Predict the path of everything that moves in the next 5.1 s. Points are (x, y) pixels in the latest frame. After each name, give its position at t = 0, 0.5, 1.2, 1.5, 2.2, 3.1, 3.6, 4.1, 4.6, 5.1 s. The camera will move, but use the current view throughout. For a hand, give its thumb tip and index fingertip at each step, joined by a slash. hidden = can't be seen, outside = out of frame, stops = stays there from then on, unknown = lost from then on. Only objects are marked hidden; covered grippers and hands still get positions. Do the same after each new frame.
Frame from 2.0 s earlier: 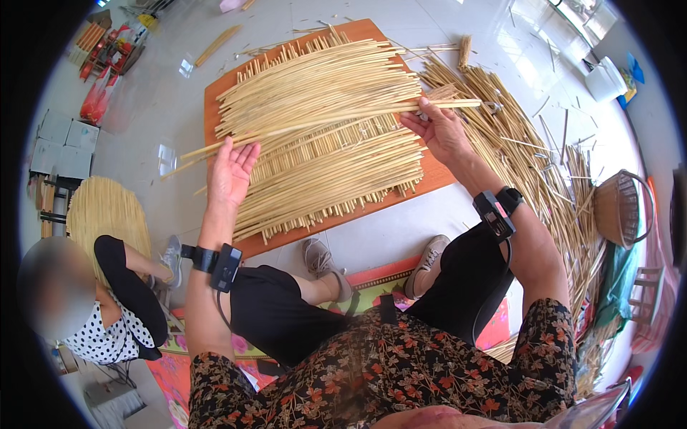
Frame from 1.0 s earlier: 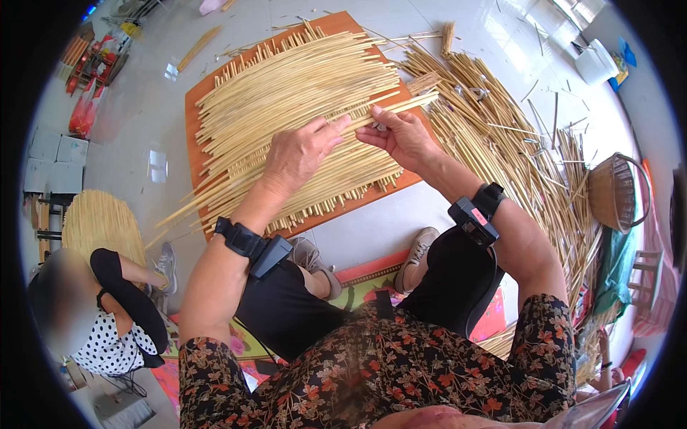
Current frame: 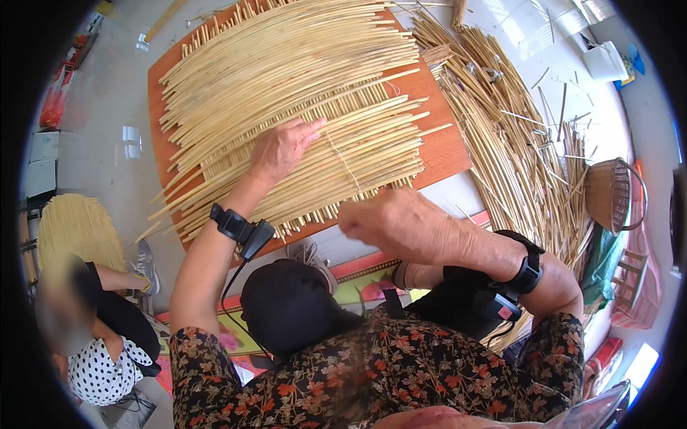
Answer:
pair of long straw stalks: (281, 146) (276, 145) (269, 143) (257, 135) (297, 153) (290, 165) (291, 166) (290, 170) (294, 178) (289, 169)
needle with white thread: (341, 218) (345, 115) (349, 129) (354, 145) (377, 135) (370, 143) (369, 144) (370, 147) (368, 146) (365, 138)
left hand: (315, 138)/(322, 121) (321, 133)/(327, 120) (314, 132)/(321, 117) (304, 121)/(312, 98) (346, 131)/(338, 101) (348, 143)/(335, 125) (348, 143)/(336, 126) (351, 145)/(335, 134) (356, 146)/(342, 137) (350, 131)/(336, 124)
right hand: (358, 233)/(351, 226) (362, 141)/(356, 137) (354, 134)/(359, 129) (359, 153)/(367, 156) (399, 166)/(388, 146) (393, 174)/(382, 154) (393, 174)/(382, 156) (394, 171)/(384, 157) (387, 160)/(379, 152) (387, 148)/(374, 141)

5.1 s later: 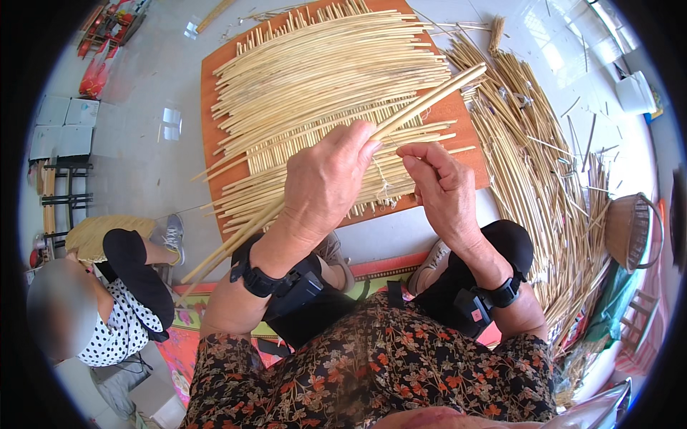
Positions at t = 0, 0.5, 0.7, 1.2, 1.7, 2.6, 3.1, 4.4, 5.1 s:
pair of long straw stalks: (327, 166) (330, 169) (330, 171) (333, 175) (334, 173) (343, 167) (351, 162) (306, 142) (304, 143)
needle with white thread: (392, 149) (393, 152) (394, 153) (395, 155) (394, 149) (399, 143) (403, 136) (375, 126) (373, 111)
left hand: (379, 143)/(368, 136) (378, 146)/(363, 145) (376, 149)/(366, 144) (384, 153)/(369, 150) (385, 148)/(367, 147) (389, 150)/(381, 143) (392, 151)/(393, 138) (364, 131)/(357, 125) (371, 129)/(362, 122)
right hand: (408, 160)/(399, 153) (407, 157)/(402, 154) (407, 157)/(402, 155) (408, 157)/(401, 157) (408, 151)/(398, 154) (408, 140)/(399, 149) (406, 123)/(405, 145) (397, 118)/(398, 97) (367, 97)/(375, 98)

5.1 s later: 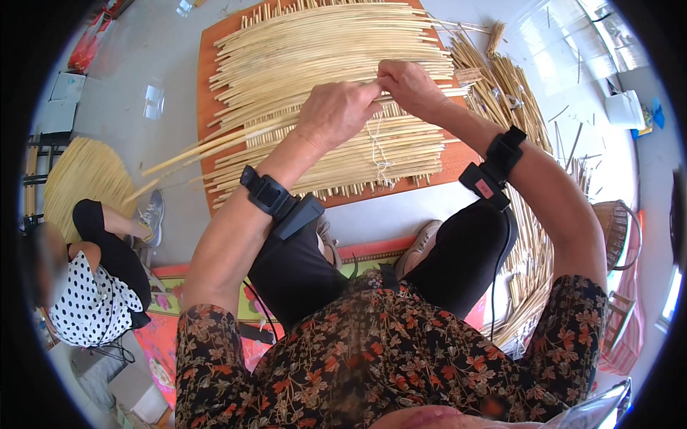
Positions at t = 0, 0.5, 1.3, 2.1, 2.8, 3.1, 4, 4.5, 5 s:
pair of long straw stalks: (311, 116) (312, 116) (310, 106) (322, 123) (324, 134) (326, 135) (328, 133) (324, 126) (324, 126)
needle with white thread: (380, 92) (384, 100) hidden (389, 57) (393, 52) (396, 45) (408, 38) (371, 211) (341, 231)
left hand: (380, 108)/(371, 101) (385, 115)/(372, 111) (361, 110)/(354, 104) (366, 112)/(358, 111) (357, 123)/(354, 114) (352, 128)/(361, 116) (358, 153)/(368, 119) (359, 152)/(367, 117) (363, 171)/(371, 128)
right hand: (377, 79)/(383, 80) (380, 86)/(386, 86) outside (394, 51)/(389, 59) (399, 43)/(391, 49) (396, 43)/(388, 49) (405, 38)/(397, 45) (388, 224)/(386, 211) (354, 265)/(360, 257)

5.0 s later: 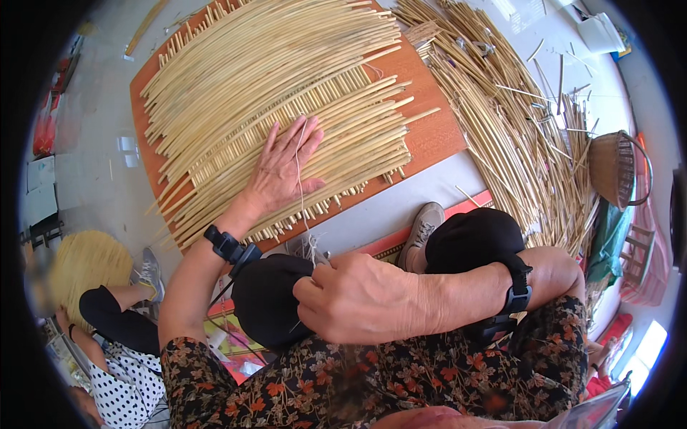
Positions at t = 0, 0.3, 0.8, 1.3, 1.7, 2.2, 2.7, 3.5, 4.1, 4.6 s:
needle with white thread: (306, 279) (303, 319) (324, 296) (306, 313) (298, 317) (302, 319) (302, 379) (309, 332) (327, 313) (320, 311)
left hand: (325, 182)/(320, 130) (332, 182)/(325, 128) (338, 181)/(330, 127) (334, 179)/(327, 128) (333, 182)/(326, 128) (333, 171)/(327, 121) (333, 169)/(328, 120) (335, 171)/(323, 119) (206, 179)/(196, 152) (164, 171)/(161, 156)
right hand: (331, 314)/(336, 302) (340, 313)/(342, 303) (355, 297)/(335, 287) (344, 310)/(339, 298) (330, 312)/(338, 301) (334, 313)/(340, 302) (330, 367)/(325, 355) (343, 325)/(338, 315) (350, 306)/(323, 300) (333, 302)/(319, 295)

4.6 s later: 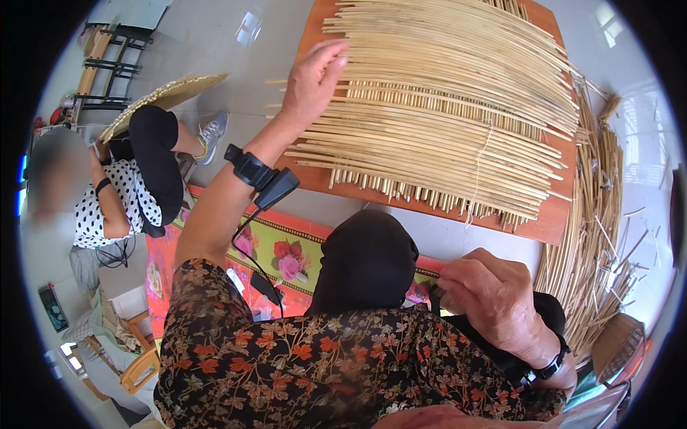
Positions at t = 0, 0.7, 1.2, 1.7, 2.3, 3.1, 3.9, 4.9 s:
needle with white thread: (435, 287) (424, 265) (427, 255) (445, 244) (484, 207) (572, 177) (574, 181) hidden
pair of long straw stalks: hidden (448, 89) (443, 79) (439, 77) outside (519, 58) (539, 117) (515, 178)
left hand: (348, 63)/(353, 49) (451, 109)/(456, 100) (446, 96)/(448, 92) (444, 89)/(444, 86) outside outside (586, 80)/(581, 48) (441, 190)/(430, 194)
right hand: (447, 286)/(451, 274) (451, 288)/(456, 276) (454, 279)/(460, 267) (457, 261)/(470, 252) (495, 219)/(491, 209) (597, 172)/(578, 163) (594, 178)/(587, 169) (566, 176)/(548, 166)

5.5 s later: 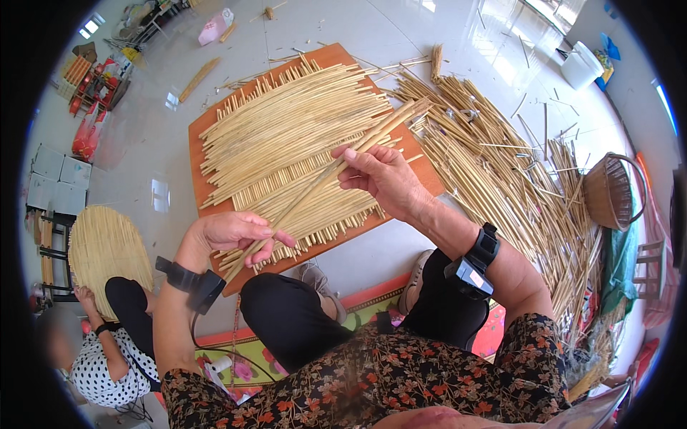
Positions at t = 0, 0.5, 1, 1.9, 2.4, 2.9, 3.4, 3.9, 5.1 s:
pair of long straw stalks: (322, 179) (316, 179) (313, 181) (308, 186) (288, 152) (253, 157) (263, 155) (271, 157) (271, 153)
left hand: (271, 229)/(264, 254) (260, 221)/(262, 236) (252, 221)/(261, 231) (250, 222)/(258, 234) (303, 189)/(302, 180) (247, 156)/(260, 155) (253, 156)/(266, 154) (269, 154)/(277, 157) (288, 150)/(290, 160)
right hand: (348, 152)/(334, 156) (337, 165)/(324, 165) (332, 169)/(326, 173) (333, 172)/(324, 171) (388, 124)/(384, 126) (404, 128)/(399, 132) (411, 127)/(406, 131) (413, 126)/(410, 133) (419, 127)/(418, 135)

